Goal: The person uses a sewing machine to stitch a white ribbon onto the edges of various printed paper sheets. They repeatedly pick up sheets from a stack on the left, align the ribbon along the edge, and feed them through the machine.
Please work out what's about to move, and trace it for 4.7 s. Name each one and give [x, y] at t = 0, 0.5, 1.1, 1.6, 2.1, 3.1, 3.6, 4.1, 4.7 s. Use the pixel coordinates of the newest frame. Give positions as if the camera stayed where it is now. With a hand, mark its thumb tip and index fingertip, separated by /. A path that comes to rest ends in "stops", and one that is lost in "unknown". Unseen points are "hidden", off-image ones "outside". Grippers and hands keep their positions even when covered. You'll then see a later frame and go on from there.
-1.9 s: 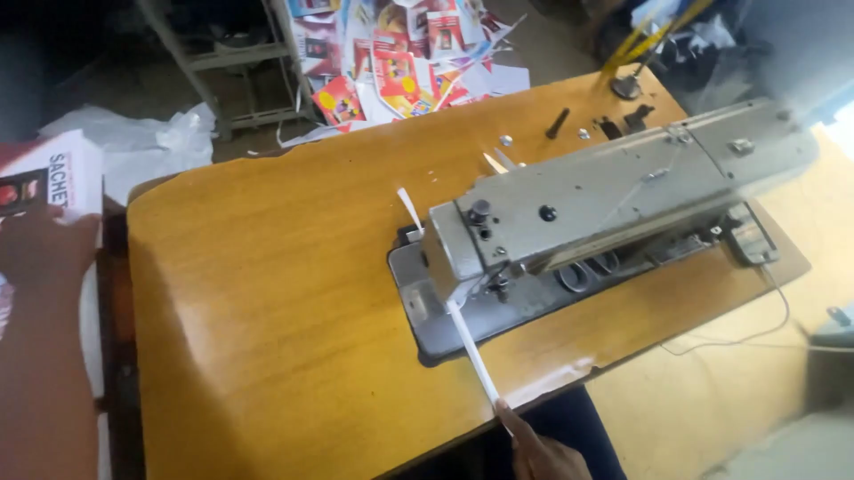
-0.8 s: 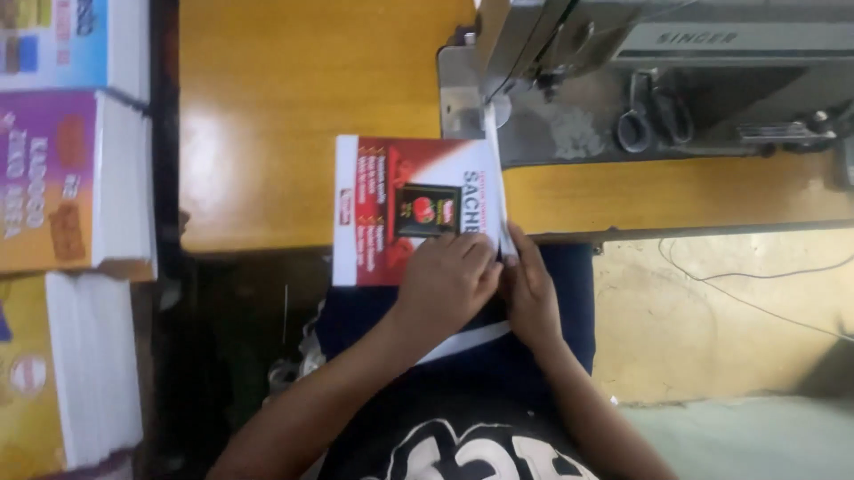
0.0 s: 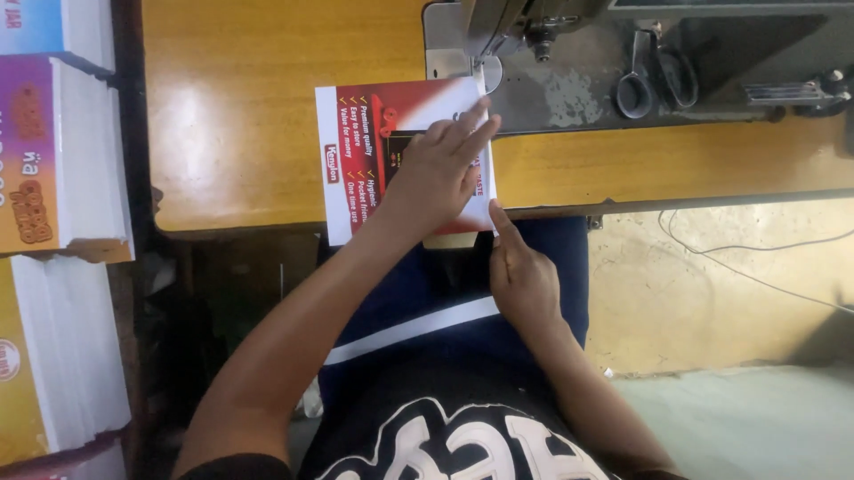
white ribbon: [490, 180] [485, 176] [487, 166] [485, 169] [482, 155] [480, 150] [486, 177] [486, 183] [484, 164]
red and white tomato sachet sheet: [404, 160] [400, 153] [399, 130] [393, 96] [390, 61] [369, 48] [379, 69] [382, 67] [373, 22]
left hand: [477, 168]/[494, 133] [499, 183]/[487, 147] [491, 170]/[483, 129] [473, 172]/[481, 160] [466, 141]/[480, 136] [469, 121]/[469, 123] [494, 146]/[475, 127] [489, 163]/[485, 141] [494, 177]/[483, 141]
right hand: [501, 243]/[494, 202] [492, 254]/[487, 210] [493, 238]/[490, 198] [492, 207]/[487, 170] [489, 172]/[482, 139] [491, 185]/[485, 158] [502, 241]/[492, 204] [493, 247]/[491, 212] [493, 238]/[490, 198]

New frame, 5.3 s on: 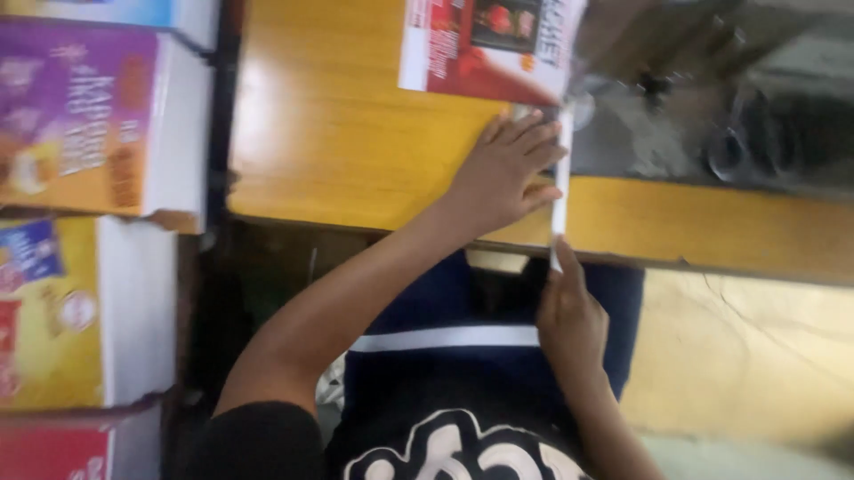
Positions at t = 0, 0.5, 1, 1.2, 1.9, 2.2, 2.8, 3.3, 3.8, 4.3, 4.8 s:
white ribbon: [560, 207] [560, 192] [561, 201] [563, 210] [565, 231] [564, 221] [562, 210] [563, 207] [561, 222] [562, 208] [565, 190]
yellow and blue Zesta jars sheet: [93, 11] outside outside [406, 143] [489, 218] [487, 214] [491, 207] [497, 168] [499, 143] [501, 117] [505, 82]
left hand: [550, 184]/[554, 146] [209, 1]/outside outside [461, 153]/[450, 130] [550, 261]/[539, 227] [552, 215]/[556, 192] [570, 225]/[565, 181] [569, 196]/[566, 154] [571, 210]/[568, 176] [559, 223]/[560, 202] [546, 171]/[565, 159]
right hand: [552, 279]/[559, 241] [555, 285]/[561, 244] [553, 289]/[560, 249] [557, 288]/[561, 246] [564, 282]/[567, 245] [555, 286]/[562, 247] [557, 287]/[561, 251] [557, 269]/[565, 231] [558, 283]/[562, 242] [561, 266]/[561, 225] [572, 213]/[567, 176]

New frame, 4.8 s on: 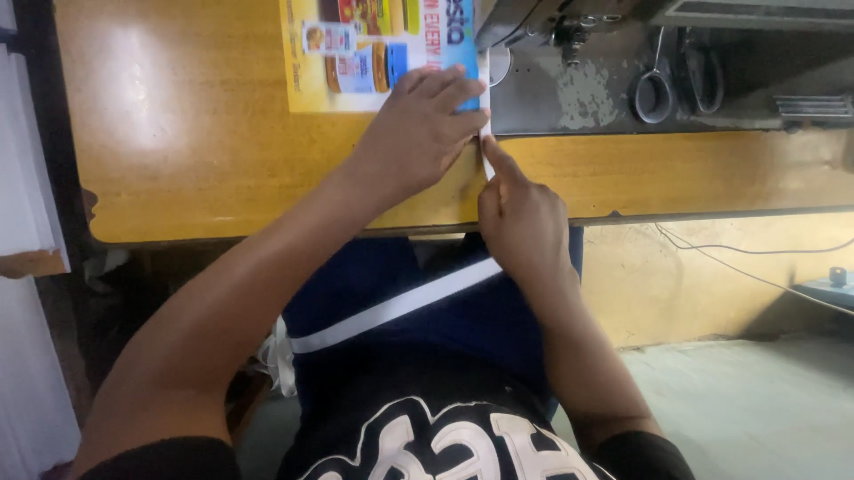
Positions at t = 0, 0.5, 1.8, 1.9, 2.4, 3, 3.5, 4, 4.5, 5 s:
white ribbon: [487, 157] [483, 127] [489, 179] [488, 179] [490, 184] [479, 167] [481, 177] [486, 157] [491, 174] [492, 195]
yellow and blue Zesta jars sheet: [380, 47] [379, 24] [369, 39] stops
purple and orange Kadogo sheet: hidden hidden hidden hidden hidden outside outside [376, 190] [389, 196] [394, 169]
left hand: [465, 138]/[483, 121] [471, 99]/[477, 87] [498, 192]/[489, 155] [499, 191]/[490, 150] [498, 168]/[489, 129] outside outside [476, 200]/[473, 194] [493, 215]/[483, 209] [474, 189]/[475, 160]
right hand: [497, 183]/[487, 141] [490, 145]/[484, 103] [499, 268]/[496, 223] [498, 267]/[496, 221] [497, 252]/[496, 207] [489, 255]/[487, 212] [490, 259]/[488, 213] [499, 253]/[495, 213] [505, 254]/[496, 219] [505, 252]/[498, 211]

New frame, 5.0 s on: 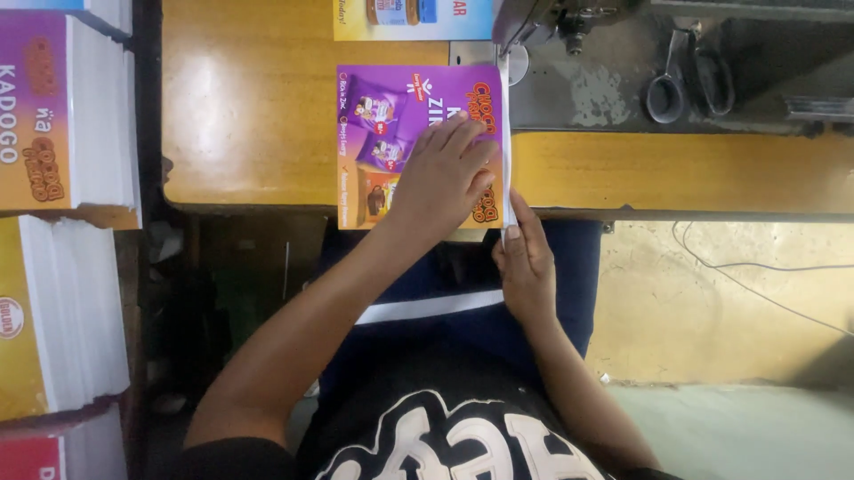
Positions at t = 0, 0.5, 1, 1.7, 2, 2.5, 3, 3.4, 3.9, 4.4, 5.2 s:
white ribbon: [506, 173] [506, 170] [505, 162] [504, 153] [504, 154] [502, 126] [502, 116] [507, 179] [510, 156] [502, 158] [504, 184]
purple and orange Kadogo sheet: [419, 147] [418, 142] [416, 137] [415, 85] [414, 63] [412, 25] [407, 24] [404, 38] stops
yellow biscuits sheet: [20, 320] [20, 320] [20, 320] [20, 320] [20, 320] [20, 320] [20, 320] [20, 320] [20, 320] outside [354, 148]
left hand: [491, 174]/[493, 147] [492, 163]/[501, 128] [512, 174]/[502, 130] [502, 164]/[501, 139] [499, 155]/[499, 145] [485, 103]/[497, 94] [489, 98]/[499, 87] [506, 140]/[503, 127] [446, 231]/[446, 195] [46, 333]/outside [408, 174]/[417, 171]
right hand: [515, 225]/[511, 190] [508, 231]/[509, 193] [508, 243]/[507, 205] [509, 212]/[507, 175] [503, 188]/[500, 155] [509, 139]/[504, 107] [510, 132]/[502, 100] [514, 250]/[512, 209] [506, 264]/[500, 231] [505, 263]/[503, 227] [505, 273]/[507, 231]

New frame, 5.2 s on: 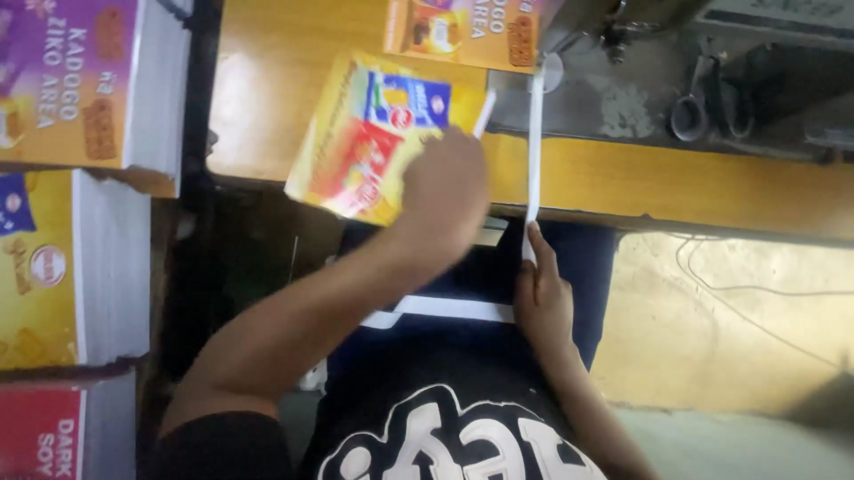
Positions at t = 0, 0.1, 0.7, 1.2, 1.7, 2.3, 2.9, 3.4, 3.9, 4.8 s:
white ribbon: [534, 180] [535, 184] [536, 207] [535, 197] [532, 202] [534, 173] [533, 179] [533, 164] [534, 131] [539, 155]
yellow biscuits sheet: [387, 140] [413, 162] [456, 172] [454, 157] [454, 155] [456, 114] [456, 107] [456, 79] [457, 52] [459, 38]
left hand: [450, 159]/[457, 157] [494, 182]/[499, 185] [529, 189]/[526, 172] [527, 165]/[546, 131] [544, 184]/[537, 141] [543, 143]/[541, 106] [536, 189]/[535, 157] [512, 167]/[532, 155] [513, 111]/[529, 108] [335, 192]/[329, 160]
right hand: [528, 266]/[532, 226] [528, 267]/[532, 227] [537, 265]/[538, 229] [533, 268]/[537, 229] [531, 270]/[534, 228] [530, 240]/[535, 199] [530, 244]/[534, 205] [536, 211]/[536, 173] [542, 158]/[536, 126] [543, 223]/[535, 197]

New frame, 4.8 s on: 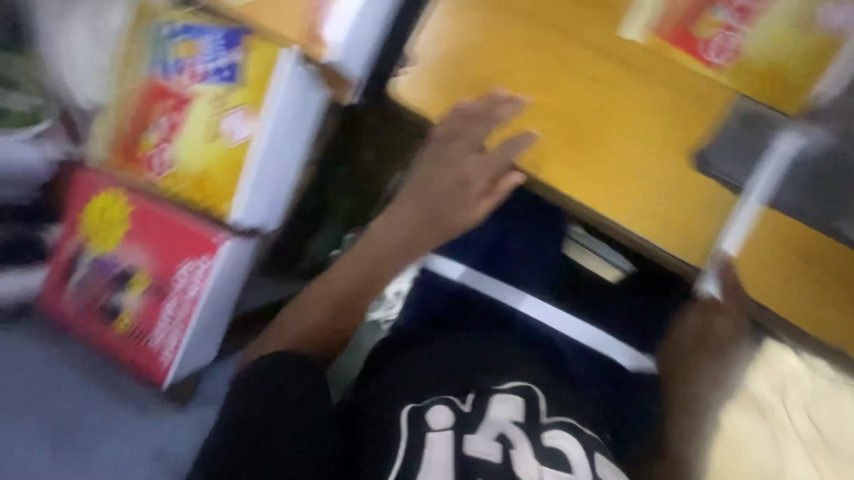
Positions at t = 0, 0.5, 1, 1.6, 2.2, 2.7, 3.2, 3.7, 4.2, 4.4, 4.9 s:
white ribbon: [745, 220] [723, 248] [730, 241] [735, 248] [728, 262] [726, 256] [725, 249] [729, 242] [736, 230] [737, 228] [745, 221]
red soy sauce sheet: [133, 273] [106, 277] [54, 229] [596, 154] [643, 173] [645, 175] [641, 170] [644, 159] [658, 133] [664, 126] [688, 99]
left hand: [511, 169]/[528, 136] [201, 294]/[145, 259] [51, 260]/[53, 247] [756, 163]/[751, 163] [703, 264]/[720, 211] [722, 221]/[772, 191] [736, 253]/[760, 204] [734, 248]/[759, 198] [732, 236]/[754, 199] [734, 228]/[753, 195] [761, 189]/[770, 166]
right hand: [706, 293]/[709, 261] [694, 309]/[714, 275] [691, 322]/[710, 282] [704, 316]/[720, 279] [699, 315]/[720, 277] [676, 315]/[709, 280] [668, 323]/[704, 279] [676, 321]/[709, 279] [696, 295]/[727, 255] [708, 285]/[734, 244] [749, 244]/[761, 205]

